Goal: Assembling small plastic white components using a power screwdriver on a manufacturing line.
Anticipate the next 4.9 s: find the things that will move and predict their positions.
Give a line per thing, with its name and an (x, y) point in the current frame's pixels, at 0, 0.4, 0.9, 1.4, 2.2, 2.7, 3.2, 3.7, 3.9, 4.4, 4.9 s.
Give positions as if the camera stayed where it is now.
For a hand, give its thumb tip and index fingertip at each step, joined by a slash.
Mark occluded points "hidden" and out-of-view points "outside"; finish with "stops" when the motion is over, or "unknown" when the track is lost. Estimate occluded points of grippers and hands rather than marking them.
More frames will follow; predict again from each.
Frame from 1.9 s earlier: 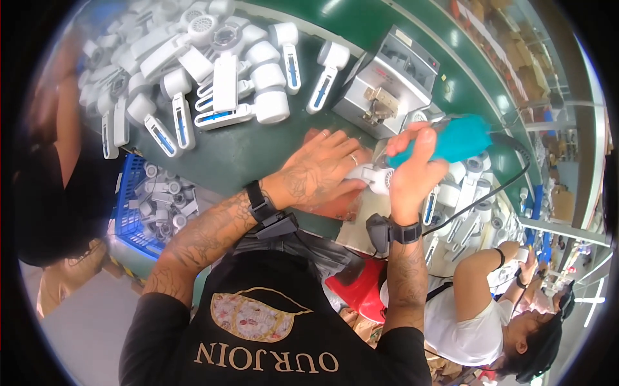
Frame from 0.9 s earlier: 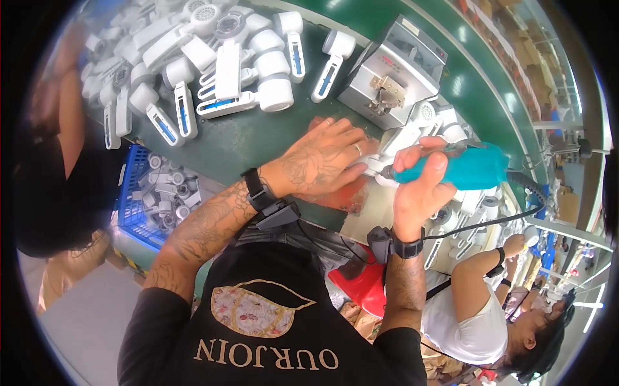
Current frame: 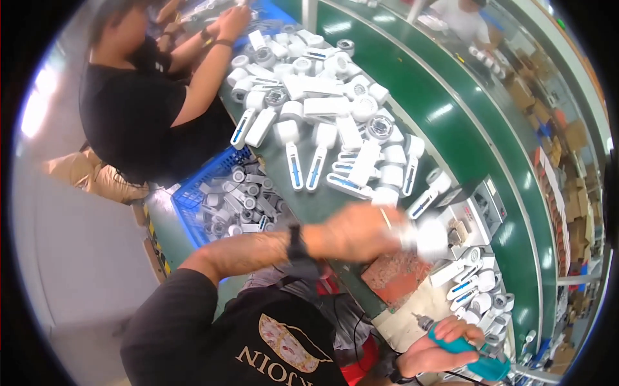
teal power screwdriver: (469, 353) (440, 358) (426, 377) (437, 349) (506, 280) (498, 229) (484, 282) (483, 275) (502, 255) (495, 267) (476, 295)
white plastic handheld fan: hidden (485, 285) (478, 279) (471, 305) (432, 285) (422, 274) stops
left hand: (391, 241)/(401, 226) (356, 72)/(349, 53) (471, 283)/(474, 272) (454, 299)/(462, 289) (418, 281)/(425, 270) (413, 284)/(424, 266) (412, 284)/(426, 265) (412, 282)/(420, 262) stops
right hand: (477, 359)/(465, 332) (428, 356)/(427, 330) (411, 376)/(414, 348) (427, 339)/(430, 326) (509, 273)/(495, 251) (491, 217)/(478, 215) (480, 268)/(467, 260) (476, 262)/(462, 259) (498, 238)/(484, 231) (493, 253)/(475, 246) (472, 287)/(459, 274)

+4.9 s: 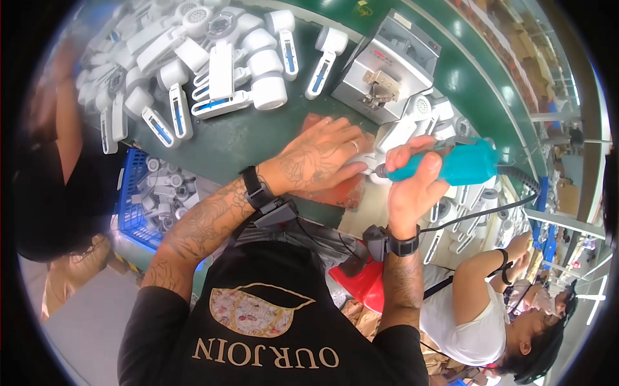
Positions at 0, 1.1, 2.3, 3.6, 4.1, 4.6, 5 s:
teal power screwdriver: (449, 165) (456, 246) (447, 313) (460, 77) (461, 124) (447, 142) (445, 129)
white plastic handheld fan: hidden hidden (459, 251) (363, 162) (372, 159) stops
left hand: (358, 169)/(363, 145) (102, 47)/(94, 45) (429, 241)/(433, 226) (359, 173)/(367, 148) (361, 171)/(367, 143) (363, 173)/(368, 145) (362, 169)/(366, 140)
right hand: (438, 157)/(413, 143) (455, 263)/(416, 223) (422, 329)/(418, 283) (450, 62)/(423, 58) (444, 100)/(419, 96) (429, 127)/(408, 126) (433, 112)/(409, 112)

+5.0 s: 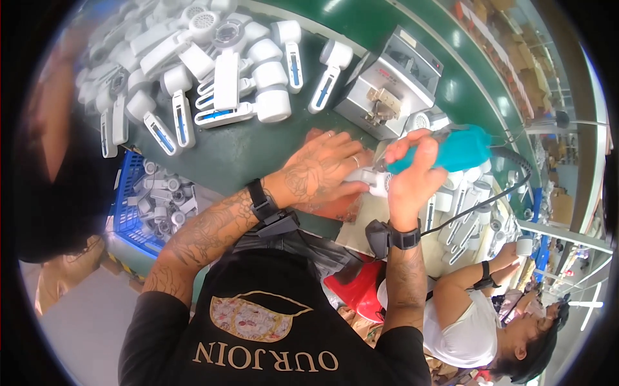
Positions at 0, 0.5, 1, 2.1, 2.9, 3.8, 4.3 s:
teal power screwdriver: (445, 152) (445, 104) (450, 182) (447, 264) (427, 290) (469, 202) (444, 95)
white plastic handheld fan: hidden hidden hidden hidden (451, 158) (378, 194) (363, 177)
left hand: (362, 186)/(367, 157) (356, 180)/(371, 162) (357, 179)/(369, 158) (144, 69)/(143, 40) (442, 167)/(438, 149) (367, 190)/(372, 172) (362, 190)/(369, 165)
right hand: (435, 136)/(411, 133) (437, 92)/(413, 94) (440, 173)/(419, 156) (445, 268)/(428, 231) (409, 299)/(400, 260) (477, 201)/(445, 161) (430, 78)/(413, 79)

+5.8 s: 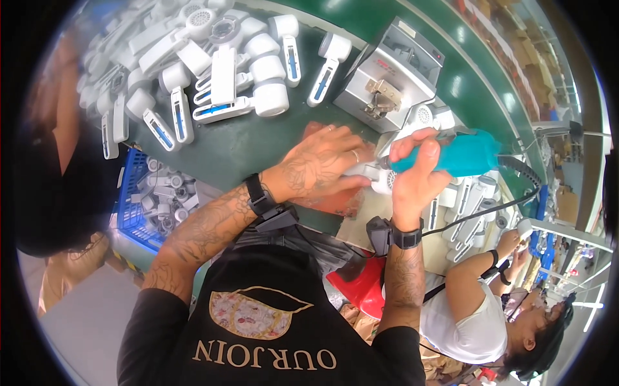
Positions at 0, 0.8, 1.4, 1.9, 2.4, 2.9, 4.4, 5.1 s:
teal power screwdriver: (449, 156) (449, 84) (455, 182) (447, 175) (469, 271) (432, 260) (463, 95) (456, 150)
white plastic handheld fan: (371, 175) (363, 170) (369, 171) (369, 167) (358, 175) hidden hidden hidden
left hand: (364, 182)/(370, 157) (362, 181)/(368, 156) (355, 178)/(367, 157) (355, 171)/(370, 150) (339, 187)/(346, 160) (135, 24)/(126, 7) (359, 181)/(366, 157) (360, 178)/(368, 152)
right hand: (434, 140)/(415, 133) (433, 69)/(411, 73) (440, 170)/(421, 151) (427, 165)/(411, 159) (474, 279)/(456, 238) (417, 271)/(398, 226) (452, 74)/(428, 69) (446, 138)/(422, 125)

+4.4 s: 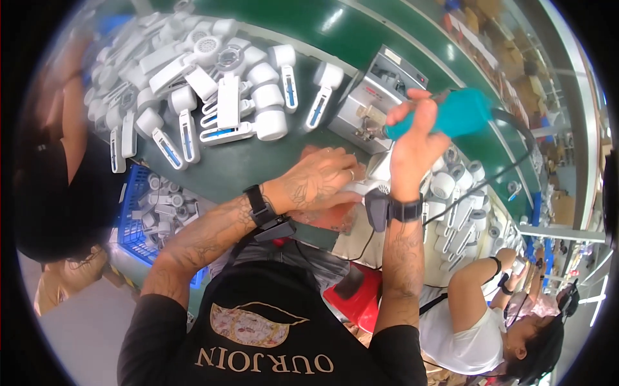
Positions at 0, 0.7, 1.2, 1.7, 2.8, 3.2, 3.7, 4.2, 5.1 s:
teal power screwdriver: (443, 116) (438, 166) (435, 174) (442, 178) (439, 183) (430, 176) (434, 111) (442, 192) (428, 201)
right hand: (432, 98)/(412, 95) (428, 155)/(407, 145) (419, 162)/(401, 155) (436, 167)/(412, 150) (432, 176)/(410, 155) (414, 164)/(397, 165) (421, 95)/(403, 95) (432, 180)/(412, 163) (425, 193)/(402, 181)

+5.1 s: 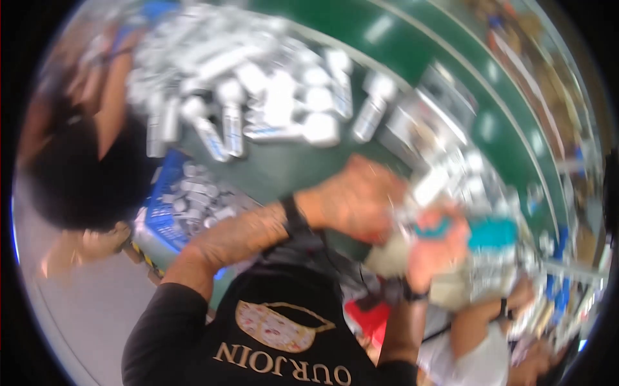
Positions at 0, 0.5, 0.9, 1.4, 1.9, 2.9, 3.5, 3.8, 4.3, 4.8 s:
teal power screwdriver: (469, 232) (454, 313) (444, 313) (438, 328) (471, 288) (489, 137) (486, 205) (479, 204) (491, 188) (481, 145)
white plastic handheld fan: (401, 214) (198, 34) hidden hidden hidden hidden hidden hidden hidden hidden
white plastic handheld fan: hidden hidden (478, 212) (475, 199) (418, 226) (401, 210) (409, 215) (408, 216) (409, 213) (405, 208)
left hand: (386, 217)/(402, 205) (200, 45)/(194, 34) (423, 184)/(432, 172) (467, 208)/(470, 191) (396, 231)/(407, 214) (397, 221)/(405, 200) (399, 221)/(410, 200) (399, 223)/(409, 201) (398, 221)/(409, 199) (394, 214)/(406, 199)
right hand: (468, 224)/(447, 208) (454, 317)/(441, 285) (425, 322)/(422, 281) (423, 334)/(424, 296) (463, 296)/(447, 256) (475, 119)/(460, 117) (481, 192)/(460, 179) (469, 192)/(449, 188) (483, 168)/(463, 160) (468, 130)/(450, 130)

